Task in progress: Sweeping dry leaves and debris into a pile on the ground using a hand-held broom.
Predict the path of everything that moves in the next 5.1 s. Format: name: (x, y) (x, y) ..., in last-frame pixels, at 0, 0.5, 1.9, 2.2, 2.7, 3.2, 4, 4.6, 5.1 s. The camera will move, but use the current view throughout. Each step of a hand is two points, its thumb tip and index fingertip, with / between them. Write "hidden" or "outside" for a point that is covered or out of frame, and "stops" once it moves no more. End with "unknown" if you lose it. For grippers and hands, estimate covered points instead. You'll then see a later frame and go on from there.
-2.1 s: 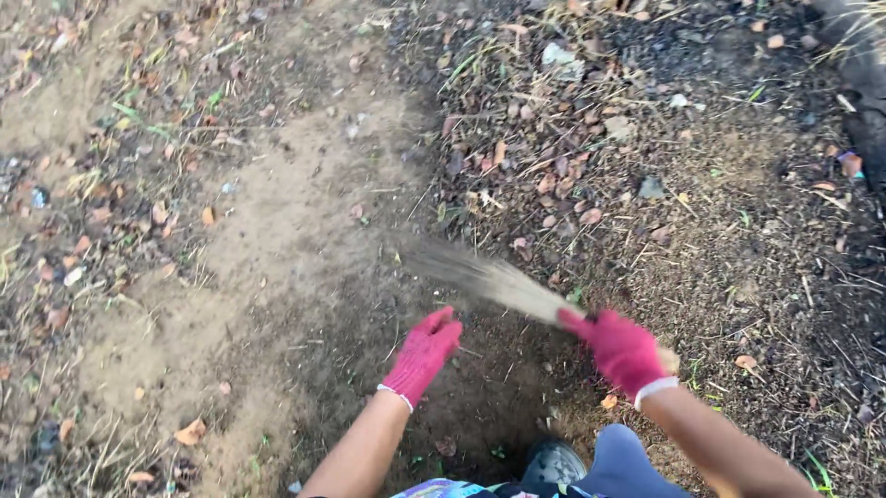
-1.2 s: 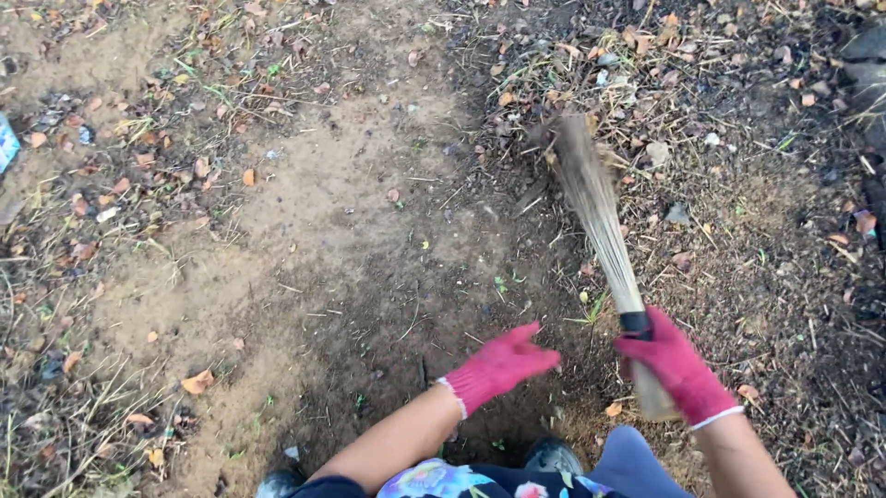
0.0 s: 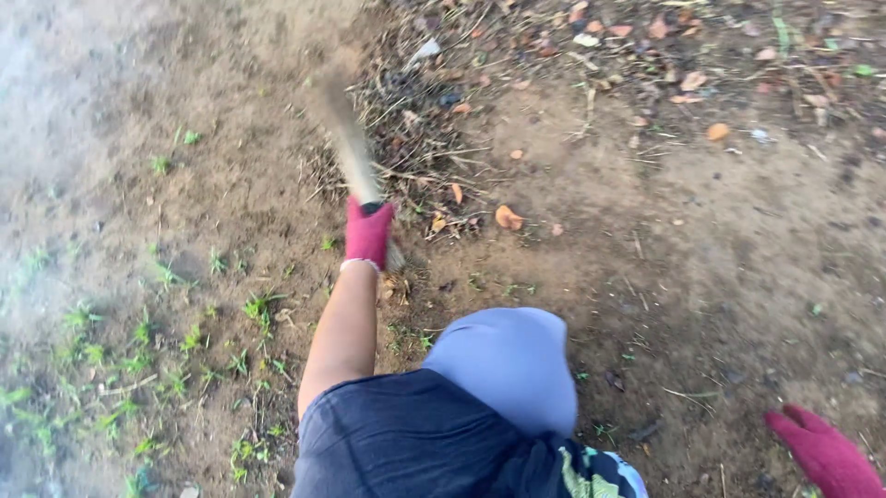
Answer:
stick hand broom with black binding: (357, 166) (409, 128) (396, 114) (444, 203) (493, 245) (593, 160) (529, 114) (436, 88) (337, 64)
left hand: (398, 205)/(373, 188) (407, 197)/(387, 159) (406, 191)/(380, 164) (464, 250)/(439, 231) (414, 216)/(414, 210) (423, 211)/(422, 207) (499, 197)/(484, 143) (395, 162)/(403, 119) (348, 125)/(330, 98)
right hand: (764, 413)/(787, 406) (575, 317)/(601, 289) (581, 310)/(604, 292) (502, 251)/(509, 246) (547, 277)/(524, 246) (633, 219)/(625, 188) (584, 174)/(579, 164) (515, 243)/(518, 209) (520, 248)/(523, 211)

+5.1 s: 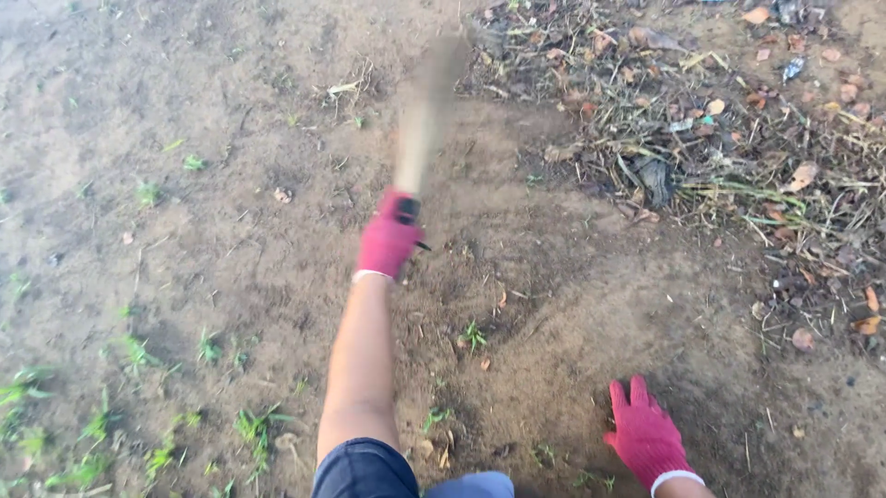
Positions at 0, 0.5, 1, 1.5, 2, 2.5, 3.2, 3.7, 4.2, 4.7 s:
stick hand broom with black binding: (415, 149) (483, 143) (596, 240) (770, 286) (667, 189) (583, 75) (574, 47) (615, 68) (596, 43) (740, 116)
left hand: (414, 230)/(396, 189) (499, 213)/(484, 178) (561, 295)/(553, 258) (729, 366)/(712, 301) (680, 271)/(641, 223) (563, 153)/(555, 108) (556, 113)/(550, 85) (574, 118)/(567, 83) (573, 118)/(557, 73) (693, 204)/(680, 149)
right hand: (608, 437)/(616, 383) (612, 433)/(618, 387) outside (662, 373)/(662, 342) (778, 333)/(794, 291) (764, 325)/(780, 281) (760, 321)/(778, 280) (764, 316)/(783, 273) (766, 319)/(786, 277) (780, 342)/(796, 299)

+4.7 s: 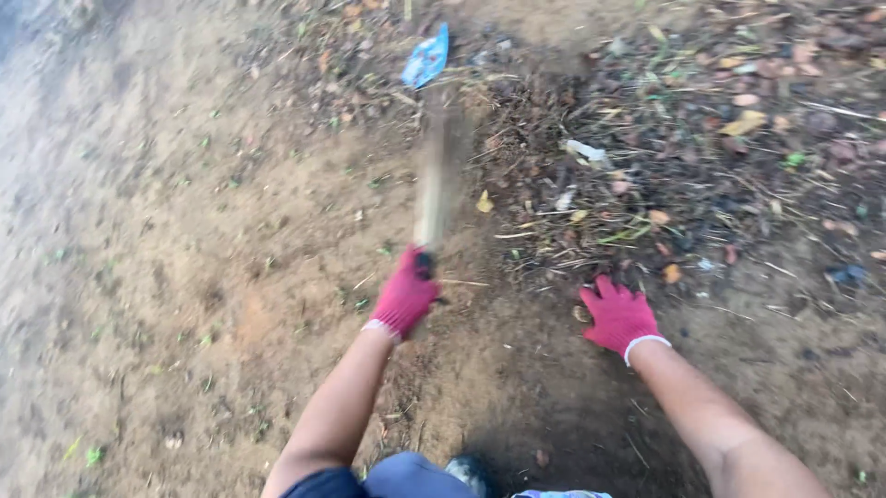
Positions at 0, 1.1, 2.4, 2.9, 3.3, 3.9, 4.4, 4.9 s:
stick hand broom with black binding: (432, 208) (833, 399) outside outside outside (578, 251) (747, 176) (657, 163)
left hand: (440, 293)/(415, 250) (721, 372)/(727, 331) outside outside outside (615, 315)/(585, 288) (679, 262)/(683, 204) (620, 239)/(609, 194)
right hand: (594, 345)/(588, 298) outside outside outside outside outside outside outside

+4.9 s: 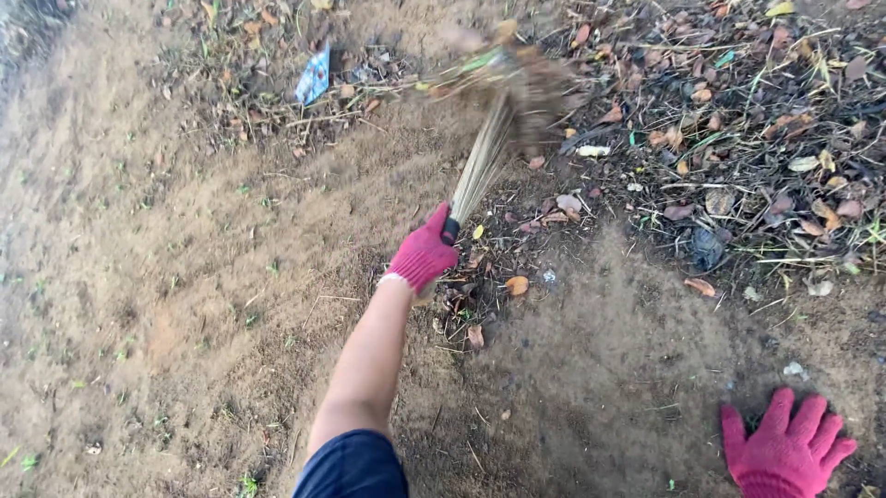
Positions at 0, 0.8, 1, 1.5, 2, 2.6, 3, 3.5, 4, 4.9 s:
stick hand broom with black binding: (473, 180) (438, 327) (560, 298) (517, 319) (560, 184) (358, 188) (322, 116) (398, 96) (332, 112) (330, 108)
blue and white plastic wrapper: (314, 76) (314, 76) (314, 76) (314, 76) (314, 76) (314, 76) (301, 64) (273, 37) (304, 44) outside
left hand: (438, 255)/(435, 210) (480, 405)/(444, 360) (534, 395)/(512, 340) (513, 418)/(482, 370) (539, 309)/(509, 227) (375, 235)/(363, 214) (353, 174)/(347, 142) (383, 144)/(380, 107) (341, 156)/(331, 132) (327, 162)/(314, 128)
right hand: (727, 420)/(784, 416) (720, 415)/(778, 406) (722, 418)/(781, 410) (722, 417)/(781, 410) (680, 323)/(739, 299) (604, 286)/(637, 253) (497, 292)/(528, 256) (490, 287)/(526, 247) (491, 281)/(524, 249) (508, 259)/(520, 261)

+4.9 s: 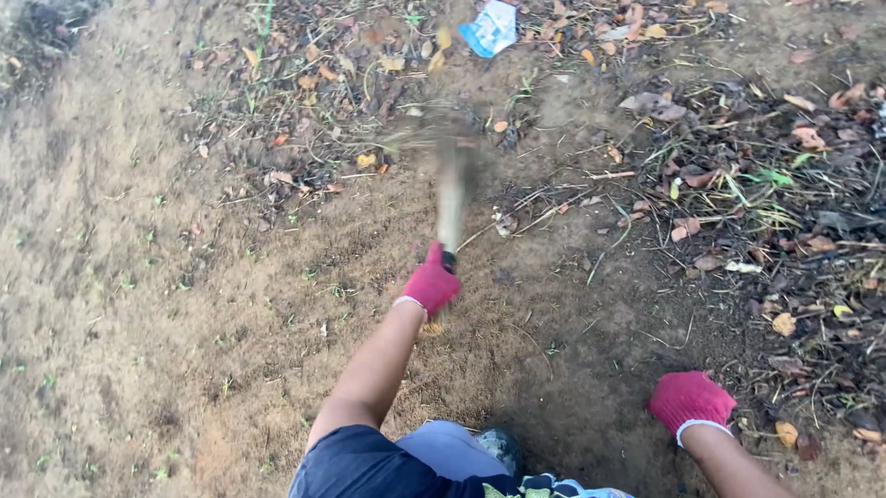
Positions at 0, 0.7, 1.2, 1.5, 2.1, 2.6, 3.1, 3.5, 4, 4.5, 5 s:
stick hand broom with black binding: (451, 219) (607, 236) (791, 260) outside outside outside outside outside (811, 330) outside outside
left hand: (451, 283)/(428, 238) (578, 323)/(575, 263) (578, 346)/(573, 317) (762, 379)/(745, 319) (818, 339)/(798, 289) outside/(874, 288) (877, 325)/(849, 252) (851, 358)/(849, 297) (789, 437)/(777, 370) (880, 485)/outside outside
right hand: (663, 397)/(672, 395) (593, 295)/(589, 275) (813, 338)/(801, 296) outside outside/(860, 265) (875, 301)/(838, 299) outside outside outside outside outside

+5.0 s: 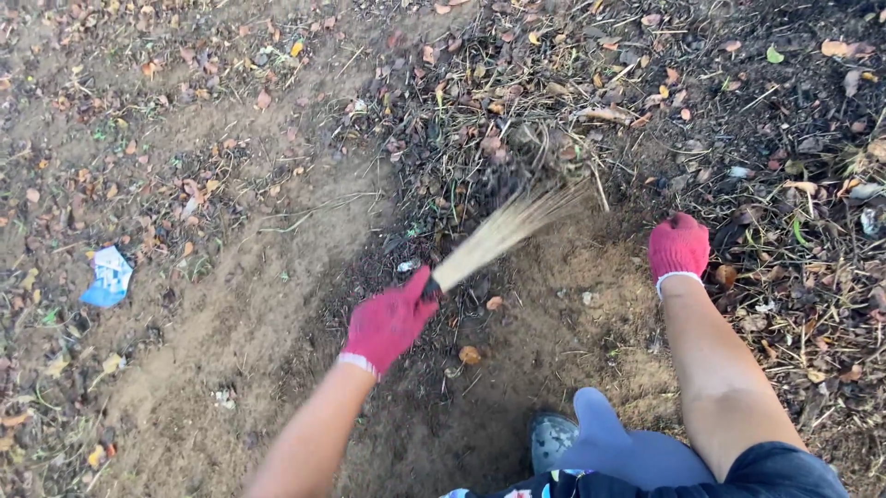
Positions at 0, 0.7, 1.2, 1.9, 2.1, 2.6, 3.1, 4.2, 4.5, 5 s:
stick hand broom with black binding: (485, 243) (578, 216) (520, 319) (328, 308) (312, 292) (406, 304) (327, 234) (287, 359) outside outside
left hand: (431, 304)/(423, 272) (512, 268)/(498, 242) (464, 386)/(452, 346) (265, 365)/(247, 345) (265, 397)/(256, 368) (422, 406)/(396, 384) (366, 297)/(344, 275) (312, 441)/(294, 416) outside outside
right hand: (665, 223)/(670, 218) (630, 244)/(650, 235) (635, 251)/(651, 235) (618, 254)/(644, 240) (603, 249)/(622, 235) (522, 235)/(535, 205) (455, 319)/(448, 304) (400, 300)/(389, 282) (321, 321)/(300, 304) (171, 432)/(155, 419)

